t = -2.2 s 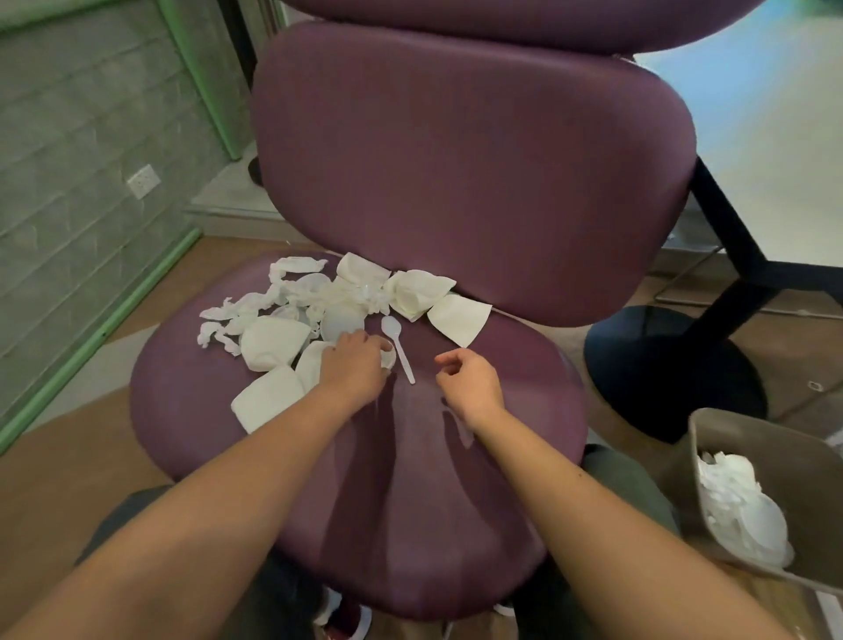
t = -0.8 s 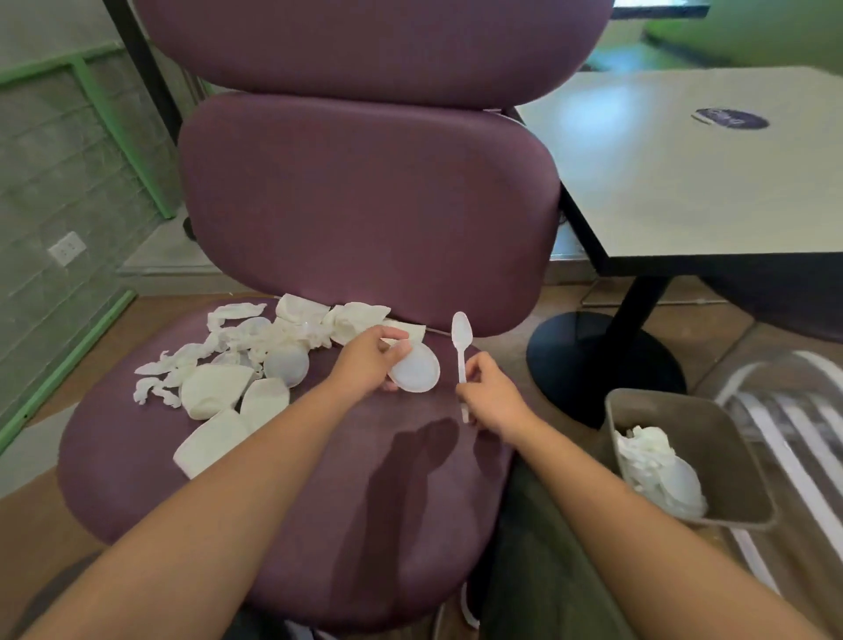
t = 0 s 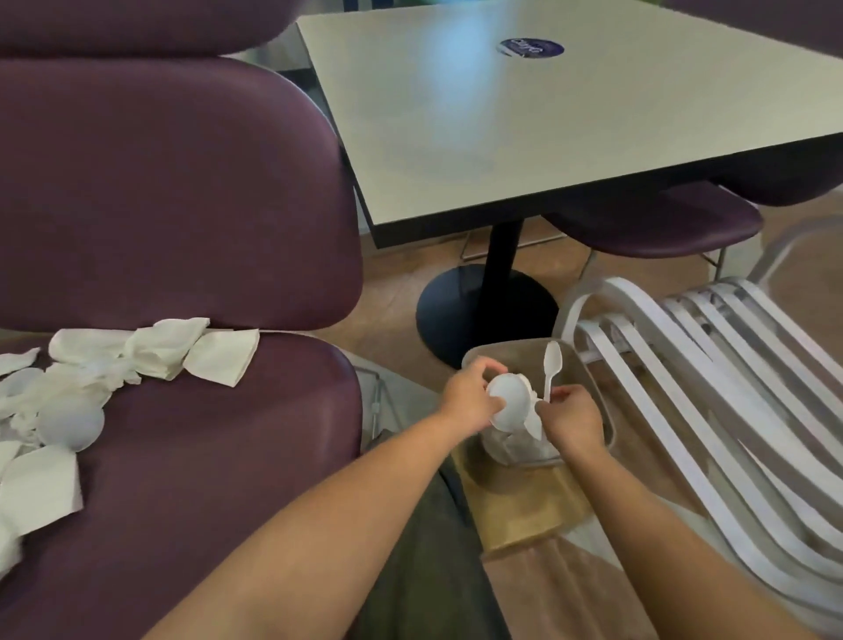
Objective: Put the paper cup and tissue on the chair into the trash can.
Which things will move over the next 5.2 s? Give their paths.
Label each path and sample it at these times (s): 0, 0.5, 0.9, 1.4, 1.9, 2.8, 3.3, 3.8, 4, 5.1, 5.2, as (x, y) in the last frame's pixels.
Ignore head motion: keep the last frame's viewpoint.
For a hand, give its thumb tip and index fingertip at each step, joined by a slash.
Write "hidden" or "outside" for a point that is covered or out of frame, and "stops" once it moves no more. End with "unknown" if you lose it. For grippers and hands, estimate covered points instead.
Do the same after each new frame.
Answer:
white plastic spoon: (551, 369) (540, 399) (532, 424) (532, 424) (532, 424) (532, 424) hidden hidden hidden hidden hidden
flattened white paper cup: (8, 548) (8, 548) (8, 548) (8, 548) (46, 531) (231, 400) (461, 373) (523, 413) hidden hidden hidden
flattened white paper cup: (40, 488) (40, 488) (40, 488) (40, 488) (42, 481) (268, 375) (503, 363) hidden hidden hidden hidden
left hand: (502, 396)/(504, 368) (454, 363)/(457, 351) (245, 396)/(255, 382) outside/(2, 500) (6, 559)/outside (188, 413)/(169, 392) (451, 368)/(431, 338) (524, 372)/(493, 357) (492, 362)/(482, 355) (125, 395)/(137, 382) (103, 412)/(119, 390)
right hand: (538, 406)/(544, 399) (482, 383)/(487, 373) (285, 401)/(275, 388) (90, 489)/(82, 481) (40, 486)/(84, 468) (273, 381)/(293, 373) (505, 373)/(521, 362) (545, 396)/(549, 394) (515, 384)/(515, 376) (194, 389)/(190, 378) (177, 391)/(174, 377)

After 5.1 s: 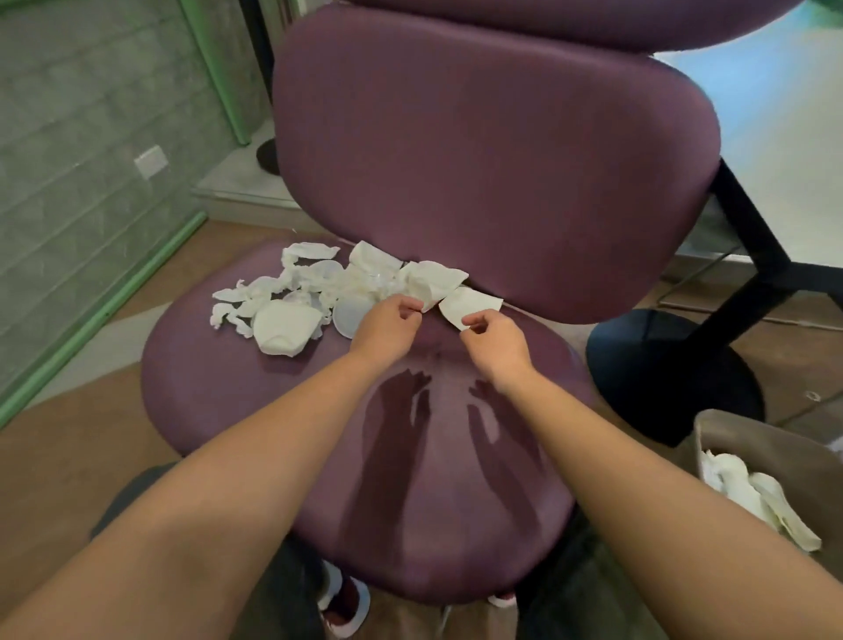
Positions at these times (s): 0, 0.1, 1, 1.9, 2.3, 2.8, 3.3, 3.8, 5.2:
round plastic lid: (352, 314) (352, 314) (364, 317) (668, 389) (768, 467) hidden hidden hidden hidden
crushed white paper cup: (431, 282) (431, 282) (425, 300) (718, 405) (812, 485) hidden hidden hidden hidden
bunch of crumpled white tissues: (246, 298) (246, 298) (246, 298) (246, 298) (246, 298) (246, 298) (246, 298) (246, 298) (299, 255)
left hand: (416, 314)/(423, 307) (393, 319)/(405, 307) (360, 306)/(366, 290) (665, 390)/(665, 355) (777, 464)/(760, 424) (694, 398)/(686, 389) (489, 323)/(493, 319) (370, 302)/(375, 297) (279, 240)/(299, 254)
right hand: (468, 332)/(462, 321) (451, 328)/(447, 315) (429, 301)/(430, 297) (726, 419)/(736, 409) (830, 493)/(837, 487) (729, 426)/(723, 411) (538, 352)/(529, 339) (424, 318)/(414, 310) (284, 251)/(288, 249)

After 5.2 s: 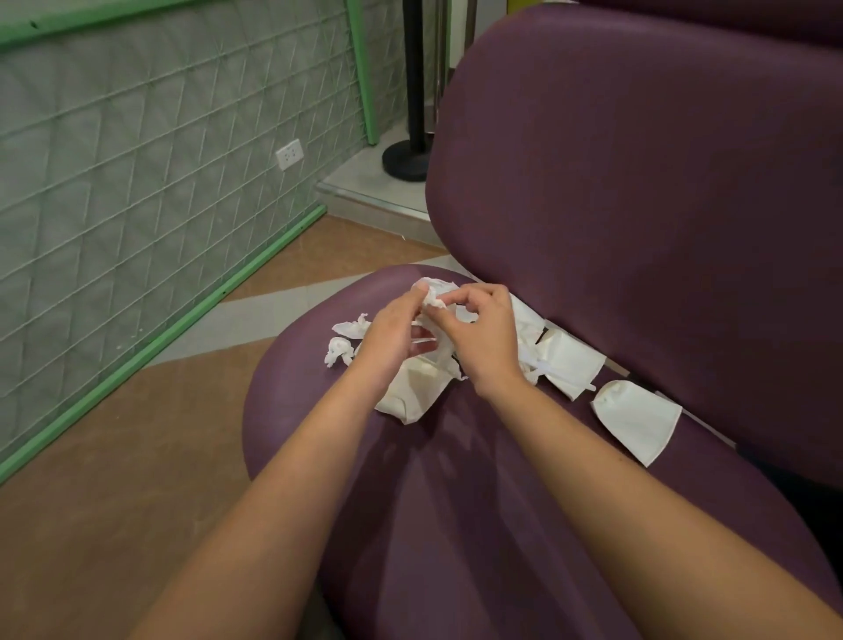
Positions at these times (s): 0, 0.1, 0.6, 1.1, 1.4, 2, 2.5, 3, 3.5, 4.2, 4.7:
bunch of crumpled white tissues: (435, 298) (430, 301) (393, 313) (337, 304) (324, 305) (363, 306) (357, 302) (351, 299) (350, 320) (356, 313) (340, 298)
left hand: (426, 288)/(443, 306) (422, 293)/(429, 306) (372, 291)/(395, 289) (316, 276)/(347, 283) (344, 288)/(342, 300) (356, 269)/(372, 296) (314, 281)/(320, 285) (376, 284)/(380, 312) (329, 305)/(352, 295) (372, 268)/(389, 302) (374, 292)/(365, 288)
right hand: (429, 303)/(434, 301) (415, 312)/(432, 301) (409, 294)/(416, 291) (371, 311)/(374, 301) (385, 332)/(377, 326) (376, 298)/(375, 292) (358, 365)/(328, 330) (361, 319)/(364, 312) (388, 327)/(383, 310) (369, 296)/(379, 287) (404, 319)/(394, 313)

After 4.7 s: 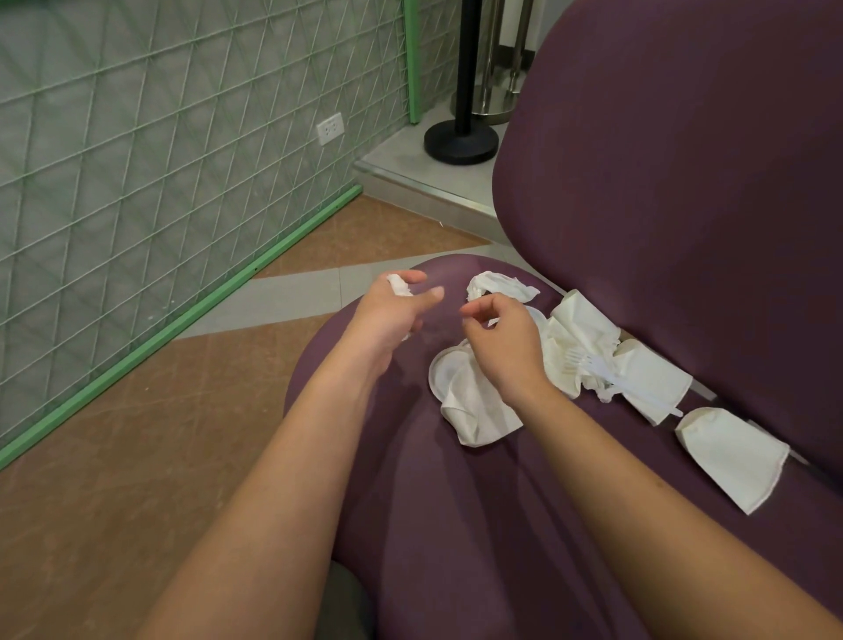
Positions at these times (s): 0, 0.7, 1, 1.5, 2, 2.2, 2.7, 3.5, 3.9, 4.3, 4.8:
bunch of crumpled white tissues: (399, 289) (419, 317) (427, 302) (476, 280) (517, 307) (565, 347) outside outside outside stops
left hand: (438, 285)/(428, 279) (413, 284)/(430, 294) (415, 269)/(437, 275) (453, 286)/(463, 286) (512, 307)/(513, 289) (564, 329)/(551, 324) outside outside outside outside (707, 447)/(709, 442)
right hand: (469, 318)/(458, 309) (459, 284)/(459, 287) (420, 299)/(426, 287) (481, 284)/(477, 261) (506, 321)/(510, 281) (575, 338)/(563, 318) outside outside outside outside (824, 539)/(792, 495)

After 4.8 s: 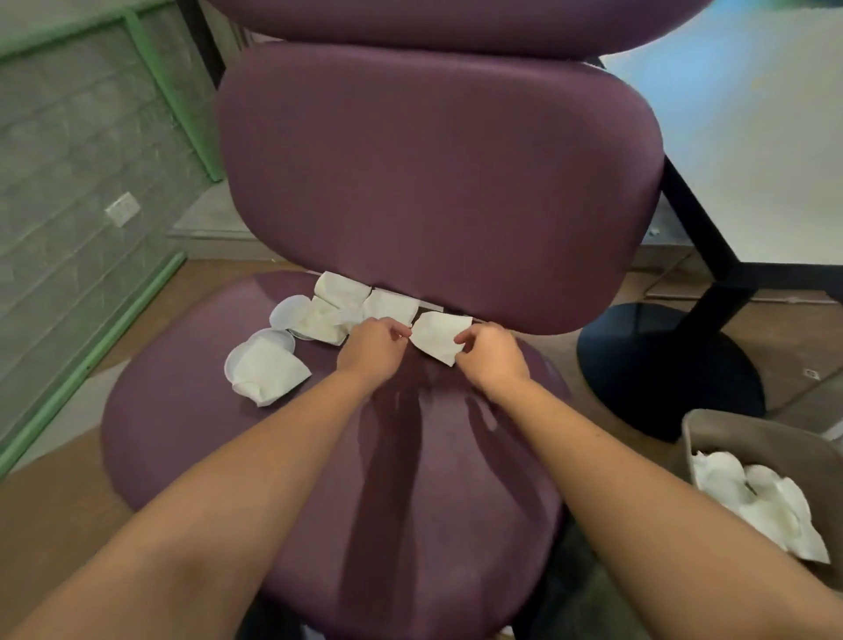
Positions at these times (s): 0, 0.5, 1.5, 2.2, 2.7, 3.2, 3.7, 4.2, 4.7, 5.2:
flattened white paper cup: (440, 335) (433, 332) (628, 375) (785, 458) (783, 480) stops
white plastic fork: (350, 319) (407, 333) (556, 367) (761, 446) hidden hidden hidden hidden hidden hidden
crushed white paper cup: (269, 371) (269, 371) (269, 371) (269, 371) (269, 371) (269, 371) (269, 371) (254, 357) (238, 354) (303, 329)
round plastic lid: (290, 314) (290, 314) (290, 314) (290, 314) (290, 314) (290, 314) (290, 314) (290, 314) (284, 318) (358, 307)
left hand: (404, 335)/(409, 333) (386, 330)/(393, 318) (558, 352)/(567, 343) (761, 459)/(751, 435) (690, 395)/(687, 388) (450, 344)/(456, 340) (277, 374)/(269, 344) (243, 363)/(226, 348) (207, 350)/(217, 350) (288, 329)/(282, 314)
right hand: (465, 356)/(453, 341) (432, 355)/(446, 323) (657, 391)/(667, 377) (818, 481)/(832, 468) (727, 433)/(722, 416) (497, 371)/(492, 358) (363, 364)/(357, 358) (303, 323)/(295, 306) (292, 318)/(288, 318) (365, 307)/(364, 300)

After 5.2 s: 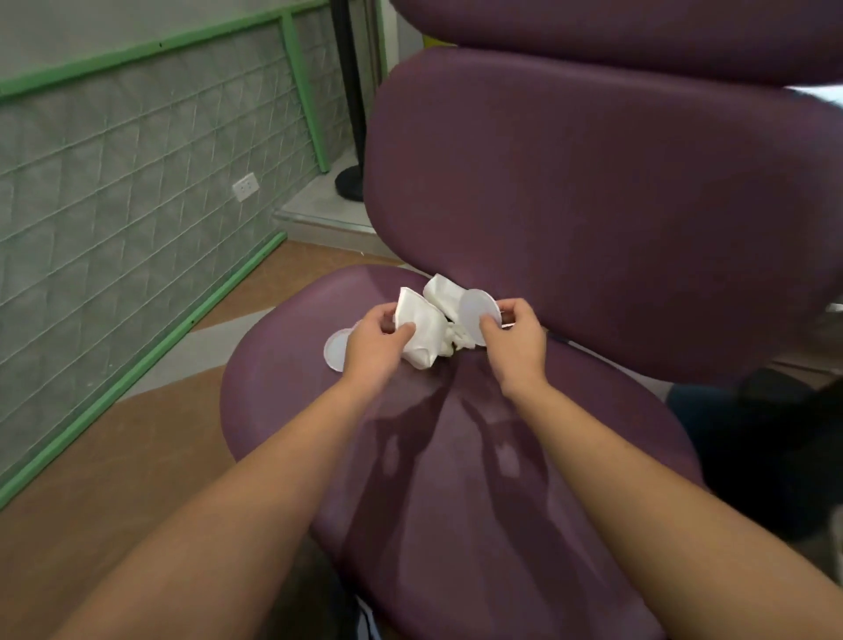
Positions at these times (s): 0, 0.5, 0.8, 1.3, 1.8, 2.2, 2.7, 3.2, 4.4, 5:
crushed white paper cup: (420, 327) (685, 420) outside outside outside outside outside hidden hidden hidden
round plastic lid: (479, 315) (763, 448) outside outside hidden hidden hidden hidden hidden hidden
small crumpled white tissue: (460, 339) (460, 339) (460, 339) (460, 339) (460, 339) (460, 339) (460, 339) (459, 334) (419, 312) (343, 326)
left hand: (410, 324)/(404, 309) (685, 430)/(668, 377) outside/(840, 468) outside outside (664, 395)/(665, 384) (476, 363)/(481, 348) (446, 333)/(446, 315) (429, 307)/(422, 317) (346, 304)/(361, 327)
right hand: (490, 317)/(490, 310) (772, 457)/(783, 456) outside outside outside (725, 429)/(711, 414) (538, 374)/(529, 359) (473, 343)/(476, 313) (432, 324)/(433, 328) (407, 343)/(394, 329)

